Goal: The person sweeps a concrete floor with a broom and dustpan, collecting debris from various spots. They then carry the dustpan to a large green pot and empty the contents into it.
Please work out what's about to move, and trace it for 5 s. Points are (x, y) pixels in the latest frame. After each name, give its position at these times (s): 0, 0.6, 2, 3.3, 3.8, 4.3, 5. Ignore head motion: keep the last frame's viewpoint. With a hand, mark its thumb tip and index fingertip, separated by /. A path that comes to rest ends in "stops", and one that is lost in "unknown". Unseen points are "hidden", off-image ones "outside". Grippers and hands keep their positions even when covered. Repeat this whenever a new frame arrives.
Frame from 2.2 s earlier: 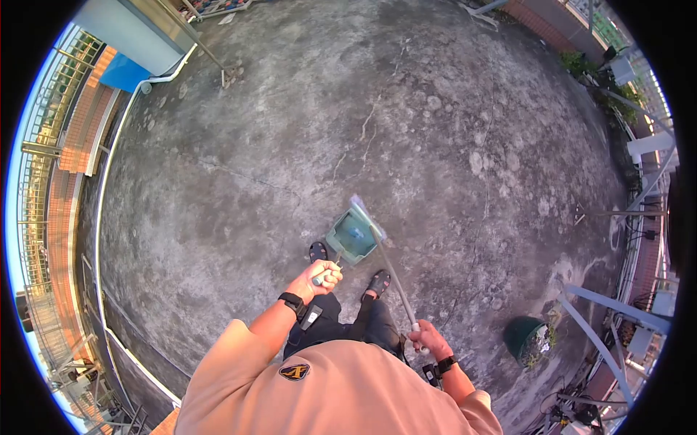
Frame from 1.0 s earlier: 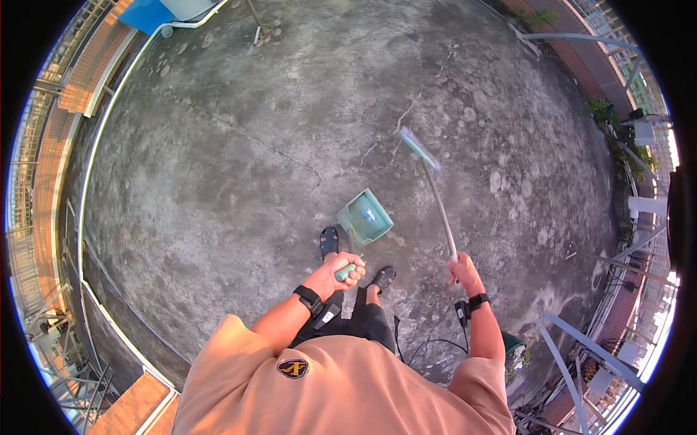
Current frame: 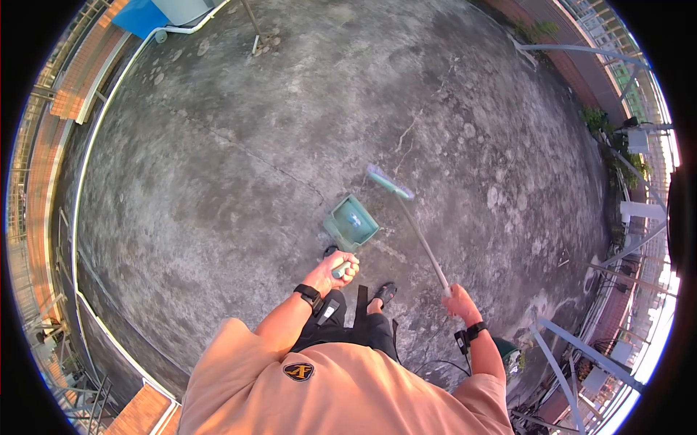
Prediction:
green long-handled dustpan: (351, 224) (349, 225) (508, 295) (483, 276) (486, 257) (484, 243) (525, 258)
broom with purple bristles: (417, 231) (390, 277) (485, 327) (468, 326) (474, 326) (476, 316) (506, 310)
left hand: (356, 260)/(349, 262) (356, 260)/(350, 262) (486, 311)/(485, 309) (433, 254)/(427, 250) (409, 264)/(400, 261) (408, 261)/(398, 258) (494, 281)/(493, 279)
right hand: (445, 300)/(449, 296) (422, 344)/(426, 337) (452, 349)/(450, 350) (428, 348)/(428, 350) (444, 352)/(443, 354) (443, 345)/(442, 347) (478, 346)/(477, 348)

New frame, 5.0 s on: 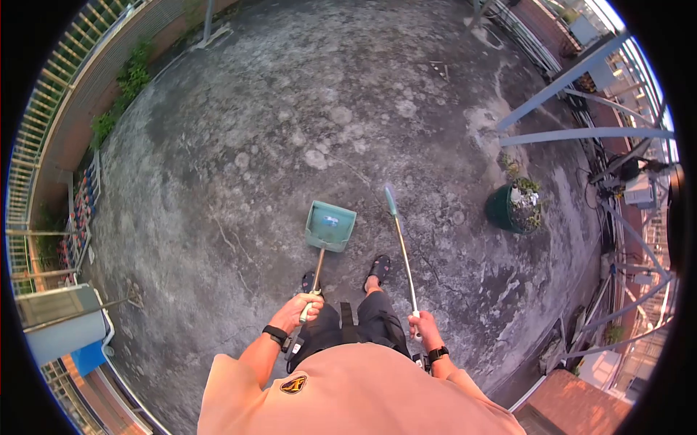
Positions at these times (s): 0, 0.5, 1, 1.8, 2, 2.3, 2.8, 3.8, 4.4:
green long-handled dustpan: (330, 226) (480, 152) (572, 168) (574, 199) (571, 212) (570, 218) (572, 214) (455, 151) (464, 171)
broom with purple bristles: (404, 252) (461, 268) (487, 295) (495, 305) (498, 305) (497, 305) (501, 305) (489, 211) (499, 145)
left hand: (320, 299)/(316, 301) (420, 262)/(416, 258) (475, 217)/(475, 209) (487, 203)/(491, 196) (485, 198)/(490, 194) (489, 200)/(496, 195) (485, 211)/(491, 206) (438, 233)/(434, 232) (461, 230)/(459, 233)
right hand: (412, 318)/(415, 320) (442, 326)/(443, 328) (456, 317)/(455, 320) (469, 330)/(469, 333) (473, 330)/(472, 333) (473, 330)/(471, 332) (481, 329)/(479, 332) (496, 269)/(498, 269) (506, 177)/(506, 176)

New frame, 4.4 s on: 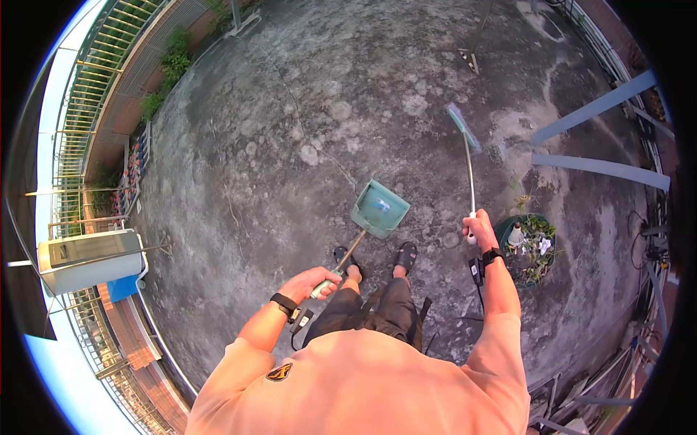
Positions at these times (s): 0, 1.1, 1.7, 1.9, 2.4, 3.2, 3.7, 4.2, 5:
green long-handled dustpan: (379, 210) (330, 228) (321, 229) stops
broom with purple bristles: (470, 174) (391, 237) (386, 250) (380, 242) (384, 244) (380, 243) (383, 249) (376, 257) (375, 254)
left hand: (340, 279)/(334, 282) (339, 260)/(335, 263) (335, 258)/(331, 261) (340, 259)/(337, 262) (337, 258)/(333, 261) (341, 260)/(341, 263) (338, 261)/(335, 264) stops
right hand: (467, 221)/(471, 220) (414, 309)/(419, 302) (418, 322)/(422, 315) (405, 314)/(410, 307) (415, 314)/(421, 306) (412, 311)/(415, 303) (421, 313)/(426, 304) (416, 317)/(419, 308) (405, 318)/(412, 312)

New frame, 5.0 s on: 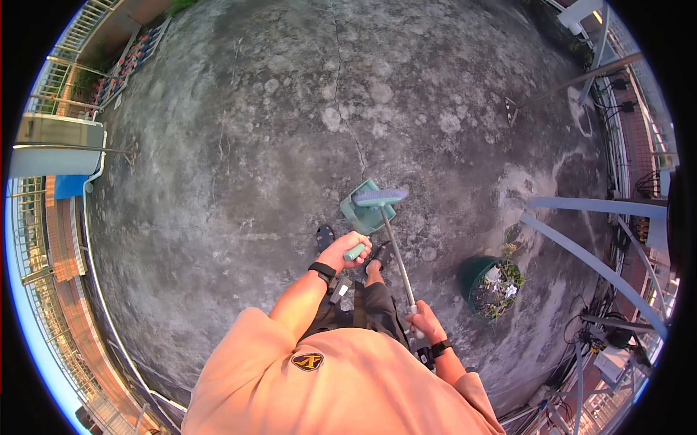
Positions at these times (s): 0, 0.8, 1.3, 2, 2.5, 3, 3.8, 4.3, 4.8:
green long-handled dustpan: (367, 209) (364, 206) (364, 206) (357, 204) (339, 202) (334, 205) (392, 212) (357, 217) (361, 222)
broom with purple bristles: (395, 248) (400, 233) (405, 238) (410, 246) (389, 240) (376, 245) (465, 206) (397, 257) (459, 197)
left hand: (369, 241)/(365, 244) (368, 243)/(368, 246) (368, 241)/(364, 244) (370, 247)/(369, 250) (371, 248)/(372, 252) (371, 245)/(372, 250) (364, 260)/(360, 266) (356, 258)/(353, 264) (357, 270)/(354, 270)
right hand: (408, 317)/(414, 313) (402, 312)/(408, 307) (415, 309)/(421, 302) (418, 328)/(424, 319) (428, 313)/(429, 302) (410, 311)/(417, 305) (452, 257)/(451, 263) (422, 325)/(425, 318) (462, 253)/(464, 251)

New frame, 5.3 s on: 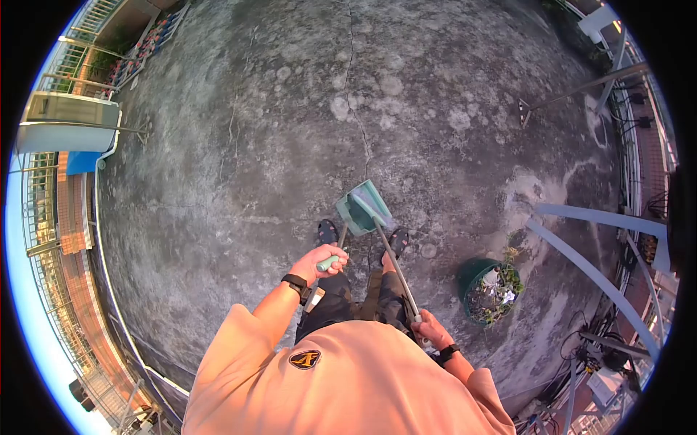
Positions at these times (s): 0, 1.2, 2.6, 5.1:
green long-handled dustpan: (362, 210) (324, 212) (266, 192) hidden
broom with purple bristles: (391, 256) (381, 231) (327, 115) hidden
left hand: (345, 253)/(346, 257) (326, 253)/(321, 255) (276, 228)/(273, 234) unknown
right hand: (415, 325)/(416, 322) (408, 300)/(415, 298) (366, 159)/(370, 158) unknown

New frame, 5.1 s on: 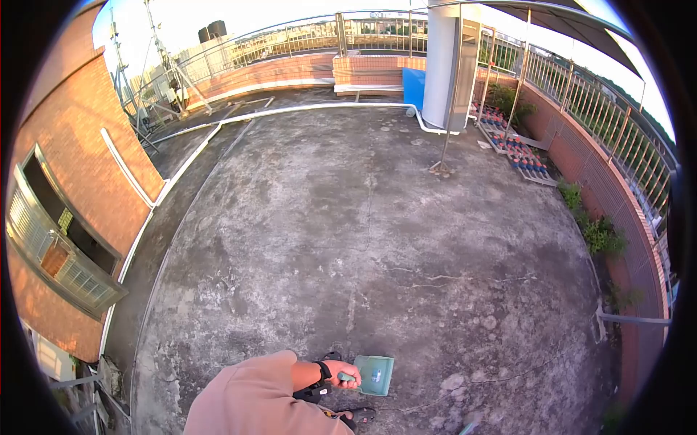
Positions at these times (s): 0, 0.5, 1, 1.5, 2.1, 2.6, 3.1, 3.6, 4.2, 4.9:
green long-handled dustpan: hidden hidden hidden (398, 332) (383, 328) (363, 329) (361, 330) (375, 334) (388, 341) (467, 395)
broom with purple bristles: hidden hidden hidden (474, 345) (403, 370) (438, 344) (388, 372) (450, 384) (395, 378) outside

